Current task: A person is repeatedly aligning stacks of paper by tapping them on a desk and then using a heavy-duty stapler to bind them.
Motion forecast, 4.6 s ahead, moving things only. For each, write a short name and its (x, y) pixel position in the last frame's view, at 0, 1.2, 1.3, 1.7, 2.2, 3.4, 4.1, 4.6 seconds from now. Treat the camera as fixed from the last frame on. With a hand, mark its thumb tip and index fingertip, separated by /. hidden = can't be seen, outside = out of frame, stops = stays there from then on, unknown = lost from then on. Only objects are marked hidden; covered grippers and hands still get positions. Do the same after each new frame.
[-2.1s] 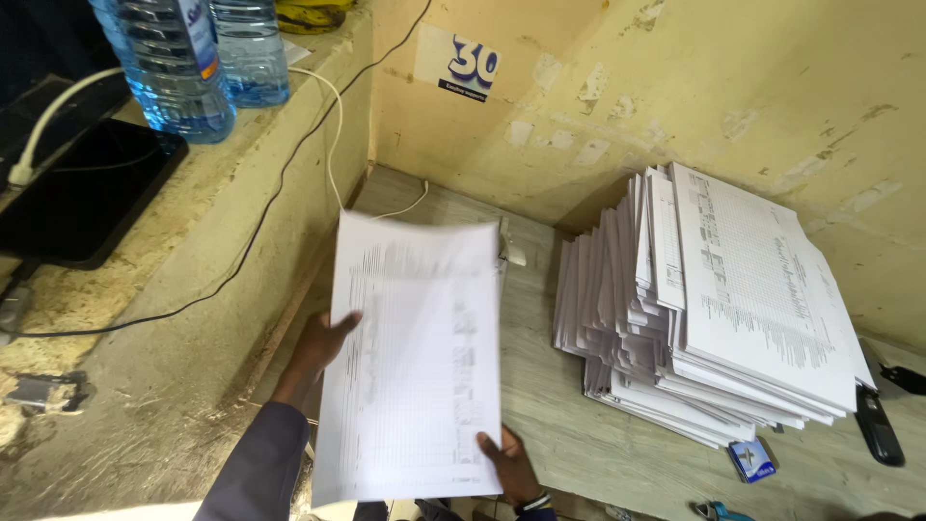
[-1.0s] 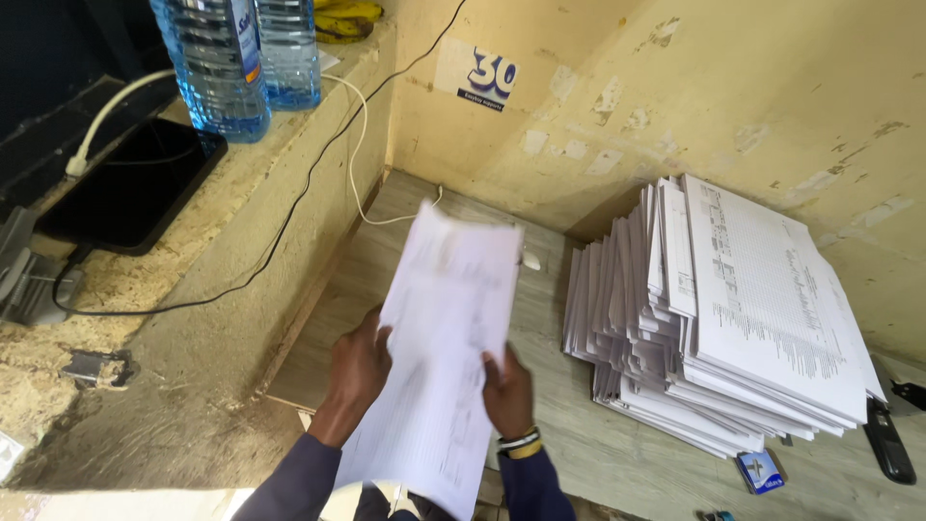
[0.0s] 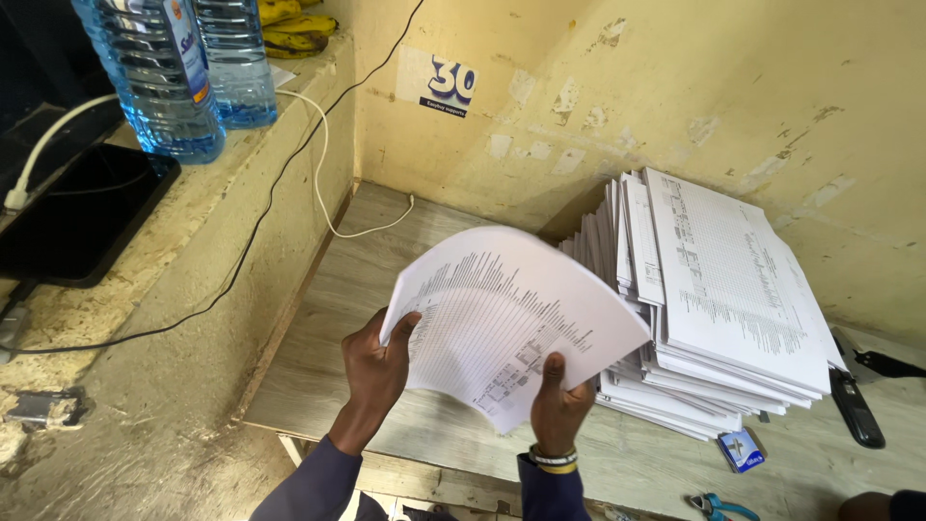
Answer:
sheaf of printed paper sheets: (499, 321) (479, 348) (476, 352) (493, 346) (481, 351) (482, 340) (466, 348) (477, 369)
left hand: (413, 316)/(413, 325) (416, 350)/(408, 332) (411, 352)/(403, 339) (412, 352)/(404, 350) (411, 367)/(401, 356) (422, 331)/(405, 346) (424, 287)/(419, 291) (500, 318)/(506, 314)
right hand: (553, 359)/(549, 366) (530, 384)/(532, 383) (522, 388)/(537, 365) (526, 383)/(527, 376) (513, 392)/(520, 374) (522, 366)/(544, 348) (514, 386)/(516, 369) (512, 389)/(512, 369)

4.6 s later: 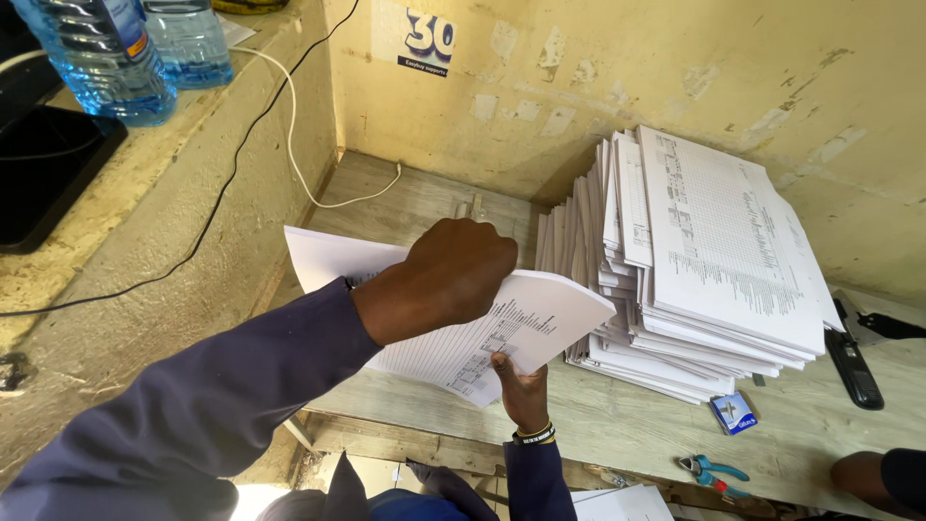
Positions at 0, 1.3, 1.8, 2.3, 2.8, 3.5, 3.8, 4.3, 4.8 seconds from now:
sheaf of printed paper sheets: (456, 336) (431, 315) (435, 307) (439, 314) (446, 314) (452, 315) (421, 315) (451, 267) (496, 267)
left hand: (474, 282)/(480, 279) (339, 312)/(325, 304) (341, 302)/(330, 298) (346, 310)/(335, 304) (359, 313)/(302, 331) (366, 318)/(348, 326) (361, 318)/(343, 323) (362, 299)/(354, 273) (411, 281)/(396, 309)
right hand: (495, 356)/(497, 336) (528, 358)/(533, 346) (539, 347)/(552, 330) (526, 353)/(539, 334) (541, 341)/(555, 326) (523, 303)/(538, 297) (432, 296)/(436, 291) (545, 279)/(547, 292) (572, 324)/(565, 328)

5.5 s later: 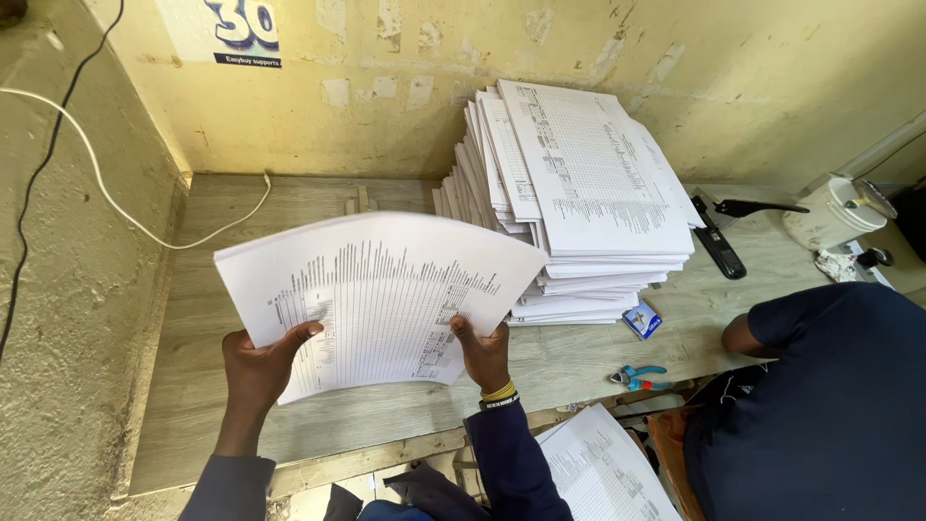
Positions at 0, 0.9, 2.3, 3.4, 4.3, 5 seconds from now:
sheaf of printed paper sheets: (376, 301) (368, 303) (383, 303) (369, 298) (366, 309) (358, 307)
left hand: (324, 321)/(307, 321) (319, 327)/(292, 306) (290, 267)/(287, 266) (300, 339)/(290, 332) (391, 287)/(399, 217) (338, 285)/(309, 243)
right hand: (450, 315)/(454, 309) (438, 322)/(444, 313) (438, 336)/(442, 316) (421, 336)/(425, 324) (418, 342)/(421, 318) (483, 335)/(483, 310)

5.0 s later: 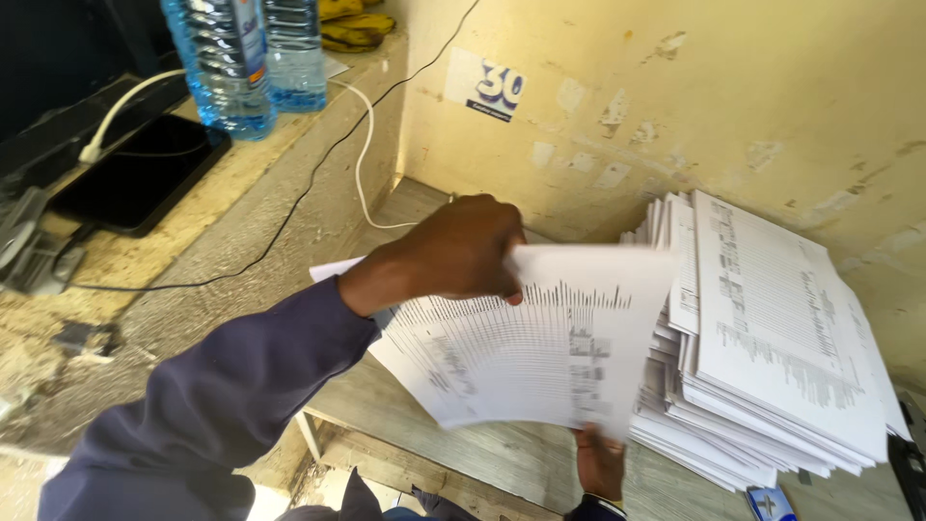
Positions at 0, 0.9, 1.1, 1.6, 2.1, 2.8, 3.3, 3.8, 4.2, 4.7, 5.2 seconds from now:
sheaf of printed paper sheets: (499, 336) (504, 360) (510, 363) (498, 357) (487, 348) (449, 370) (526, 347) (522, 344) (528, 350) (579, 348) (528, 335)
left hand: (517, 307)/(507, 264) (412, 346)/(398, 347) (416, 337)/(390, 342) (402, 350)/(371, 334) (406, 346)/(391, 339) (405, 345)/(410, 331) (438, 338)/(444, 335) (439, 339)/(430, 321) (435, 333)/(442, 316) (472, 354)/(486, 341) (459, 331)/(442, 332)
right hand: (591, 423)/(599, 399) (578, 408)/(599, 377) (584, 401)/(604, 383) (558, 413)/(581, 388) (589, 379)/(607, 376) (518, 356)/(494, 337) (596, 379)/(607, 357) (574, 382)/(573, 385) (566, 386)/(562, 389) (599, 381)/(581, 372) (569, 381)/(578, 361)

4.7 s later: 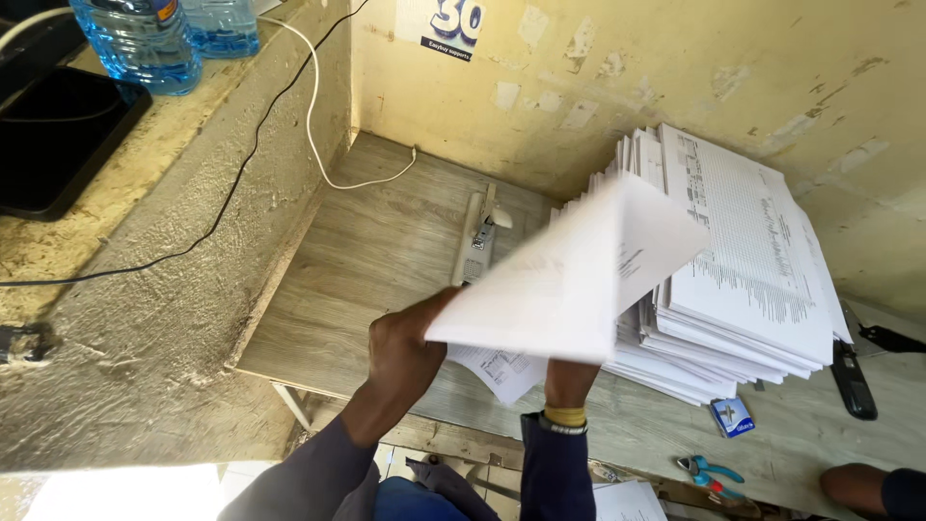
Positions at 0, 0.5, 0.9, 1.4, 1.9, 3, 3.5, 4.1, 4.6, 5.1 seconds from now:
sheaf of printed paper sheets: (557, 289) (506, 283) (495, 289) (535, 255) (504, 291) (518, 296) (545, 262) (515, 294) (537, 265) (497, 289)
left hand: (453, 307)/(465, 293) (436, 286)/(419, 289) (428, 297)/(402, 278) (438, 252)/(426, 267) (432, 292)/(422, 275) (449, 283)/(437, 283) (464, 250)/(464, 247) (437, 287)/(433, 283) (449, 261)/(450, 261) (425, 296)/(420, 297)
right hand: (577, 319)/(559, 313) (548, 322)/(555, 303) (524, 326)/(534, 313) (568, 307)/(573, 296) (544, 335)/(541, 340) (536, 336)/(538, 326) (573, 314)/(573, 311) (539, 334)/(538, 333) (573, 312)/(571, 311) (536, 340)/(540, 326)

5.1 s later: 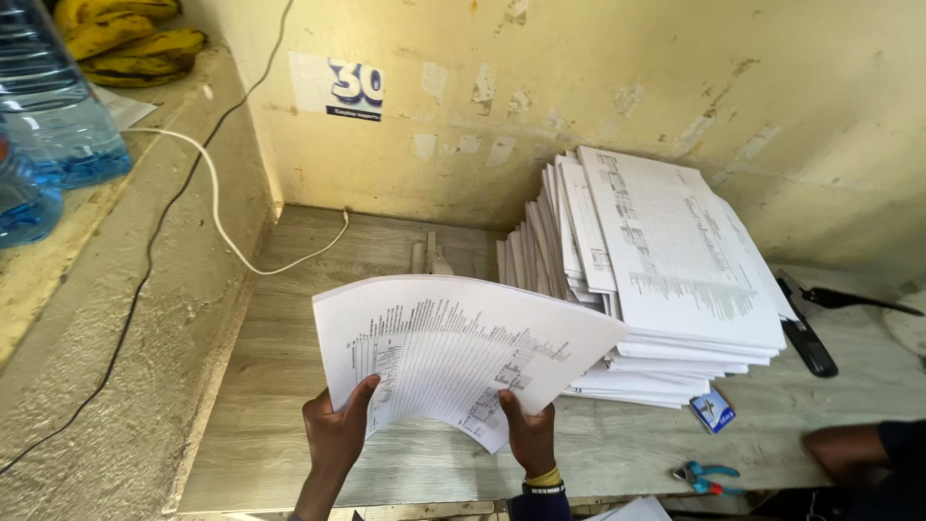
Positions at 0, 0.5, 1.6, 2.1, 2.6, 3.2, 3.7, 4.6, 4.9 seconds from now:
sheaf of printed paper sheets: (451, 350) (454, 357) (459, 371) (484, 316) (458, 364) (468, 356) (458, 367) (454, 382) (458, 359)
left hand: (375, 380)/(372, 380) (395, 305)/(394, 282) (361, 349)/(362, 318) (392, 338)/(384, 357) (389, 378)/(382, 373) (399, 378)/(384, 370) (391, 379)/(369, 357) (464, 335)/(465, 342) (461, 339)/(461, 317)
right hand: (503, 395)/(505, 376) (502, 394)/(502, 379) (510, 404)/(510, 381) (540, 376)/(532, 376) (509, 404)/(510, 393) (520, 391)/(518, 386) (508, 396)/(516, 374) (508, 405)/(513, 377) (585, 409)/(589, 408)

